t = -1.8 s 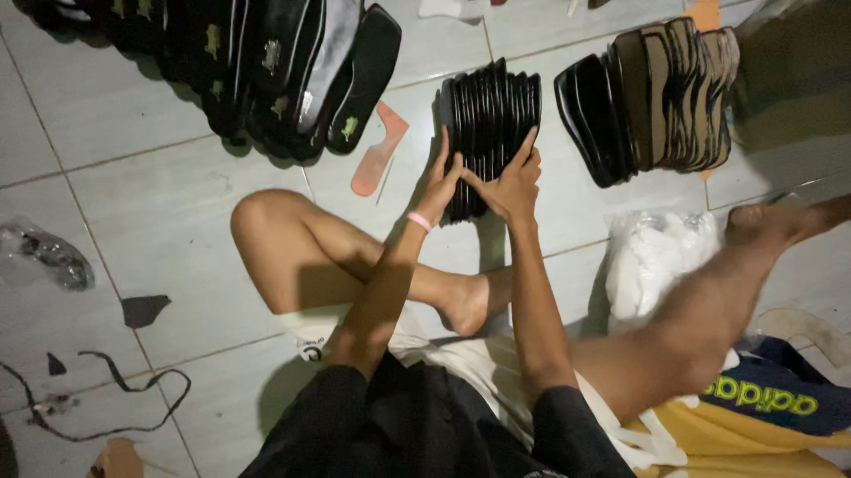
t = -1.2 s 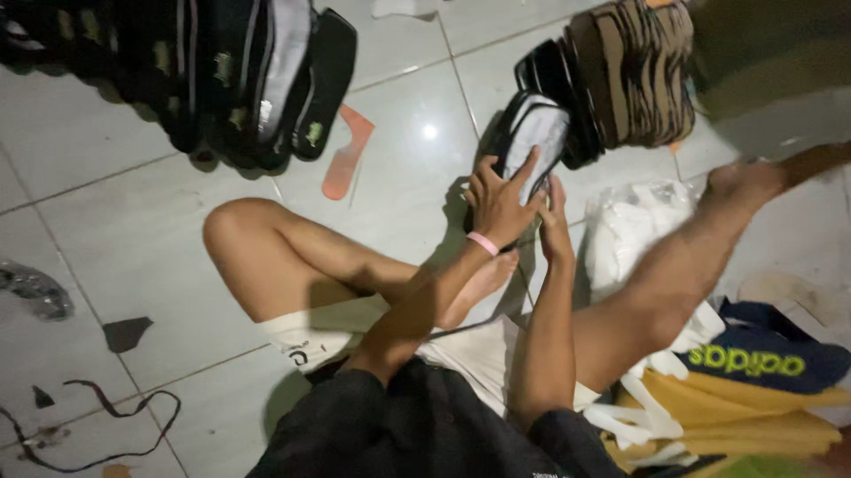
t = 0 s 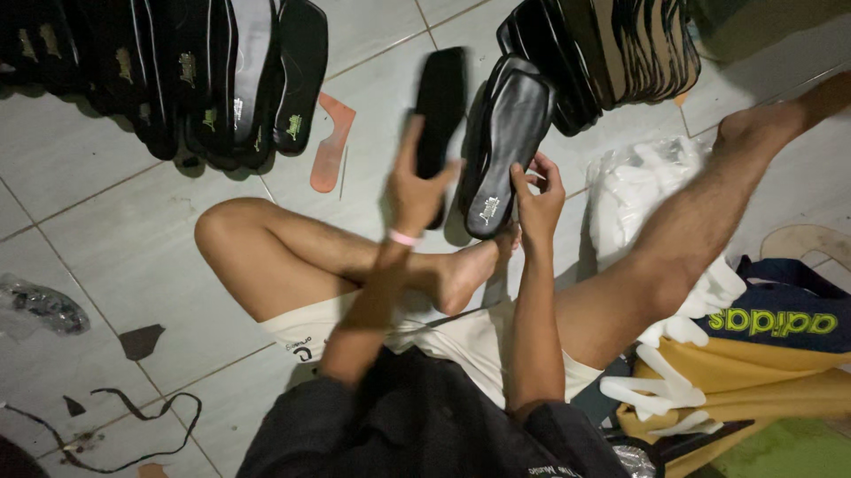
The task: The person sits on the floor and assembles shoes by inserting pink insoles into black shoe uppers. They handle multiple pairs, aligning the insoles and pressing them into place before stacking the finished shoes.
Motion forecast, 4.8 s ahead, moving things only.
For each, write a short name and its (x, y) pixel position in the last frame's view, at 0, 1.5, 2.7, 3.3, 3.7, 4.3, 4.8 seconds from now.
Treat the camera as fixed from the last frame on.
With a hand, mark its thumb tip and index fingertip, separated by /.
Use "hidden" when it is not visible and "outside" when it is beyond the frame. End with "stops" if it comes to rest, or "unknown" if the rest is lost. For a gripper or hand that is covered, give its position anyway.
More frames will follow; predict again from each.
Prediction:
large stack of black insoles: (508, 146) (508, 144) (518, 145) (496, 141) (495, 139) (490, 135) (423, 128)
left hand: (456, 168)/(417, 123) (506, 171)/(471, 130) (513, 168)/(468, 126) (497, 164)/(471, 132) (407, 165)/(362, 135) (499, 175)/(455, 119) (451, 170)/(396, 127)
right hand: (515, 167)/(531, 154) (528, 173)/(577, 160) (552, 173)/(563, 168) (494, 174)/(512, 161) (465, 179)/(510, 159) (535, 171)/(579, 163) (485, 170)/(509, 160)

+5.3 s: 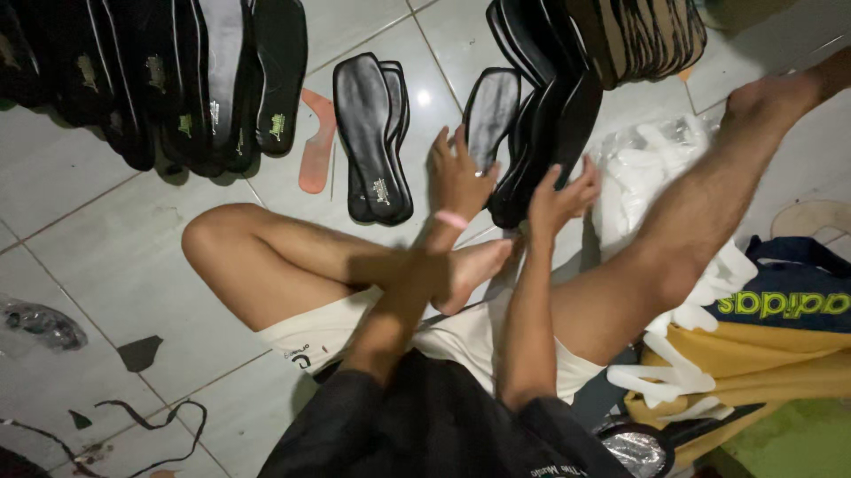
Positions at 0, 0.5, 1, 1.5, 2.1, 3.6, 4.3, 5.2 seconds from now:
small stack of black insoles: (535, 40) (535, 40) (535, 40) (535, 40) (535, 40) (452, 158) (486, 140) (486, 140)
thick stack of tan-backed black insoles: (633, 40) (633, 40) (633, 40) (633, 40) (633, 40) (633, 40) (633, 40) (554, 45)
left hand: (500, 163)/(460, 119) (482, 180)/(443, 136) (412, 165)/(330, 133) (399, 143)/(351, 109) (440, 141)/(426, 103) (444, 170)/(446, 165) (382, 148)/(335, 130) (495, 207)/(454, 152)
right hand: (558, 156)/(592, 147) (528, 154)/(574, 151) (492, 156)/(534, 140) (466, 167)/(507, 136) (469, 140)/(511, 118) (476, 191)/(483, 163) (543, 64)/(635, 38) (516, 115)/(590, 86)

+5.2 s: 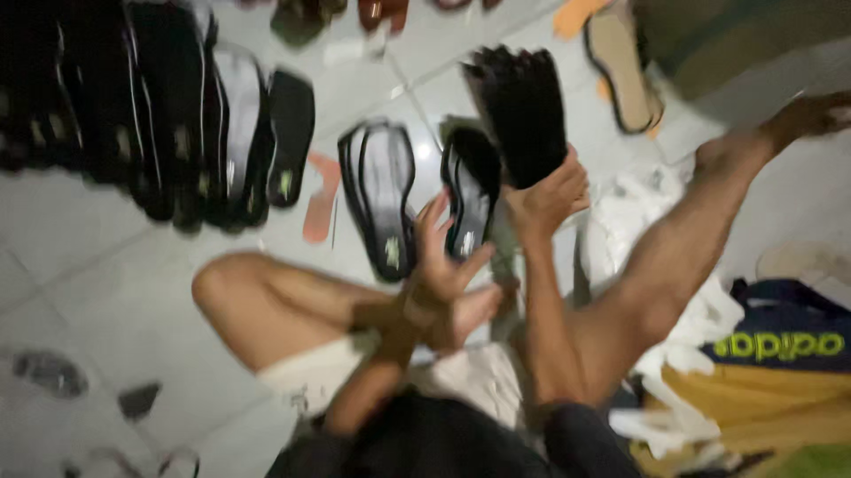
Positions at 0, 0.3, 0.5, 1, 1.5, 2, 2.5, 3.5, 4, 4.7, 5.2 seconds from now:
thick stack of tan-backed black insoles: (521, 117) (411, 210) (429, 227) (437, 243) (415, 241) (438, 237) (349, 234) hidden hidden hidden hidden
thin stack of tan-backed black insoles: (622, 69) (622, 69) (622, 69) (622, 69) (622, 69) (622, 69) (622, 69) (622, 69) (628, 53) (567, 146) (452, 187)
left hand: (487, 252)/(447, 203) (434, 240)/(411, 199) (449, 269)/(432, 216) (459, 274)/(439, 223) (434, 274)/(437, 241) (447, 272)/(447, 232) (376, 262)/(367, 230) (386, 209)/(334, 180) (381, 225)/(312, 186) (423, 209)/(354, 165) (452, 225)/(481, 204)
right hand: (505, 168)/(570, 143) (435, 297)/(470, 241) (445, 287)/(484, 254) (466, 290)/(503, 260) (491, 248)/(538, 229) (466, 264)/(477, 231) (428, 199)/(443, 175) (571, 143)/(608, 140) (587, 112)/(638, 103) (548, 173)/(583, 160) (470, 270)/(488, 239)

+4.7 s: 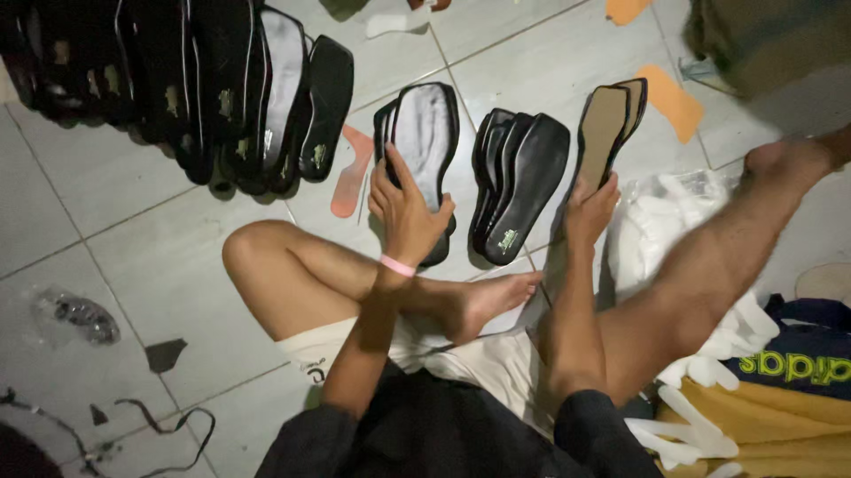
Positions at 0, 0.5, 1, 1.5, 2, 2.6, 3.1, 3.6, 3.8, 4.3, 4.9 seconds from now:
small stack of black insoles: (519, 183) (519, 183) (519, 183) (558, 193) (533, 195) (534, 188) (537, 214) stops
thin stack of tan-backed black insoles: (606, 139) (488, 165) (477, 185) (491, 179) (481, 162) (470, 159) (472, 170) (475, 170) (476, 170) (478, 166) (475, 175)
left hand: (451, 195)/(387, 144) (479, 211)/(510, 192) (472, 224)/(472, 220) (439, 205)/(397, 174) (509, 190)/(477, 156) (494, 206)/(469, 158) (433, 201)/(393, 163) (439, 203)/(405, 162) (438, 198)/(401, 159) (428, 179)/(378, 162) (437, 172)/(398, 135)
right hand: (581, 170)/(619, 159) (493, 259)/(515, 228) (525, 245)/(570, 221) (564, 208)/(571, 193) (544, 210)/(540, 193) (542, 202)/(574, 183) (461, 190)/(501, 152) (453, 198)/(512, 137) (461, 188)/(519, 122) (458, 194)/(521, 126) (455, 193)/(508, 149)

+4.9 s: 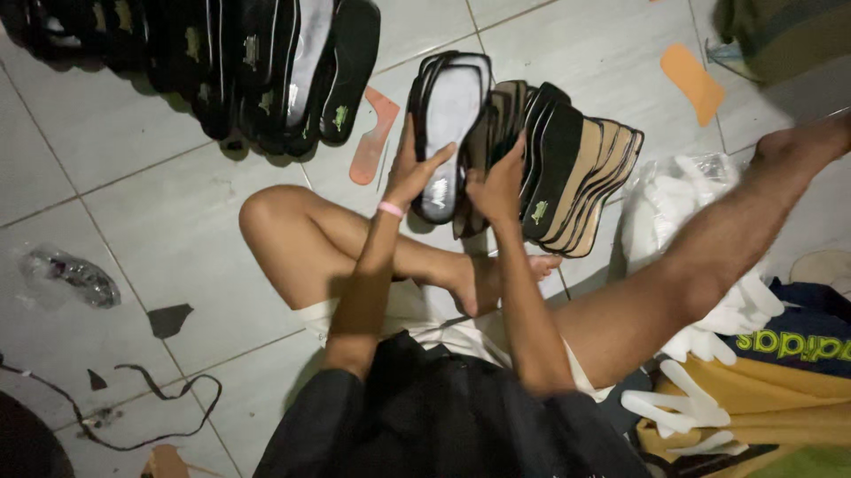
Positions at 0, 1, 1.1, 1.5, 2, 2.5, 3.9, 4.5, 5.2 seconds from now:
large stack of black insoles: (448, 133) (445, 121) (440, 121) (438, 124) (435, 131) (436, 133) (410, 138) (431, 140) (433, 154)
thin stack of tan-backed black insoles: (492, 149) (492, 140) (492, 150) (535, 91) (479, 147) (499, 150) (499, 133) stops
left hand: (456, 144)/(414, 103) (474, 173)/(425, 110) (468, 178)/(418, 112) (460, 178)/(410, 122) (454, 172)/(408, 118) (456, 172)/(410, 116) (420, 156)/(366, 106) (438, 153)/(382, 125) (433, 150)/(392, 141)
right hand: (469, 167)/(526, 124) (470, 164)/(526, 135) (466, 164)/(531, 127) (498, 143)/(566, 100) (457, 163)/(497, 126) (469, 165)/(526, 138) (403, 147)/(433, 128) (432, 169)/(489, 133) (421, 160)/(479, 128)

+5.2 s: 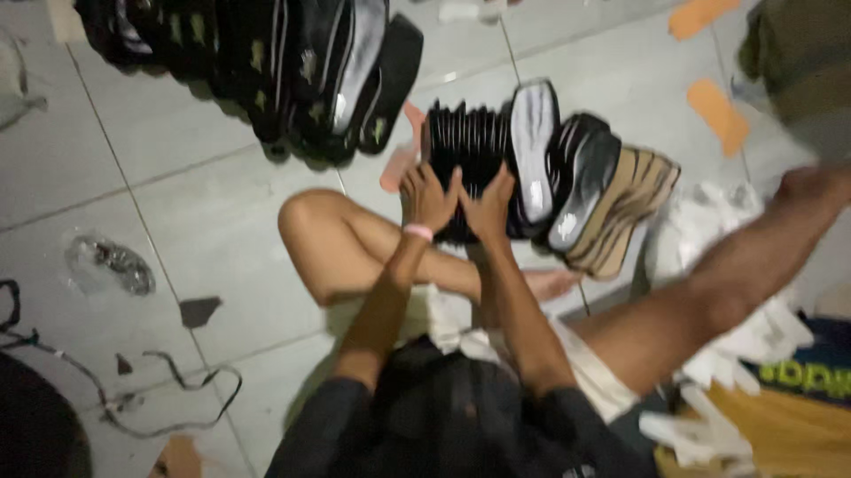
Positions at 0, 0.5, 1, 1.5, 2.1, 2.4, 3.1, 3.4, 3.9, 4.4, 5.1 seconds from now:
pink insole template: (403, 151) (403, 151) (417, 137) (411, 160) (450, 214) (451, 213) (498, 207) (464, 189) (469, 187) (467, 196) (470, 194)
left hand: (461, 164)/(422, 154) (465, 187)/(462, 161) (423, 180)/(410, 157) (418, 178)/(386, 162) (443, 244)/(436, 230) (444, 245)/(438, 234) (473, 238)/(468, 220) (497, 239)/(451, 195) (468, 257)/(469, 194) (461, 260)/(460, 201) (457, 256)/(459, 199)
right hand: (449, 173)/(507, 146) (476, 178)/(481, 153) (520, 193)/(514, 185) (512, 201)/(506, 196) (449, 221)/(449, 205) (452, 228)/(450, 222) (504, 213)/(499, 213) (528, 199)/(521, 194) (482, 234)/(486, 191) (479, 244)/(484, 200) (478, 247)/(487, 193)

